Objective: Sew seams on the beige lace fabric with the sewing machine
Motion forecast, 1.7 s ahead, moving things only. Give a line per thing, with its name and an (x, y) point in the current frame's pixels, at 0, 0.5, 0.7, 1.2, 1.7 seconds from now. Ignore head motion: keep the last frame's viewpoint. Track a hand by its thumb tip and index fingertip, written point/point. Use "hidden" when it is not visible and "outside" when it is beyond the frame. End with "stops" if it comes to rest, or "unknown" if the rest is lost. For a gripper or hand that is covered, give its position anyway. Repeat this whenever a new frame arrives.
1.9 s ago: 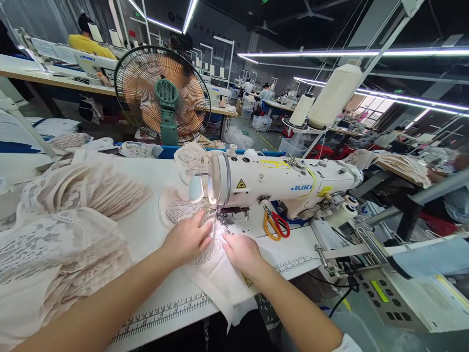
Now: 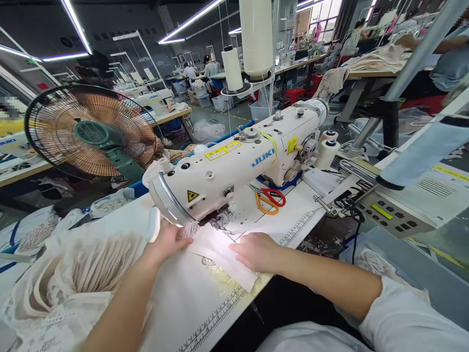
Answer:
beige lace fabric piece: (205, 241) (202, 243) (204, 241) (203, 234) (194, 231)
right hand: (238, 258)/(237, 254) (253, 264)/(252, 266) (250, 263)/(250, 264) (239, 255)/(237, 255) (231, 249)/(225, 244)

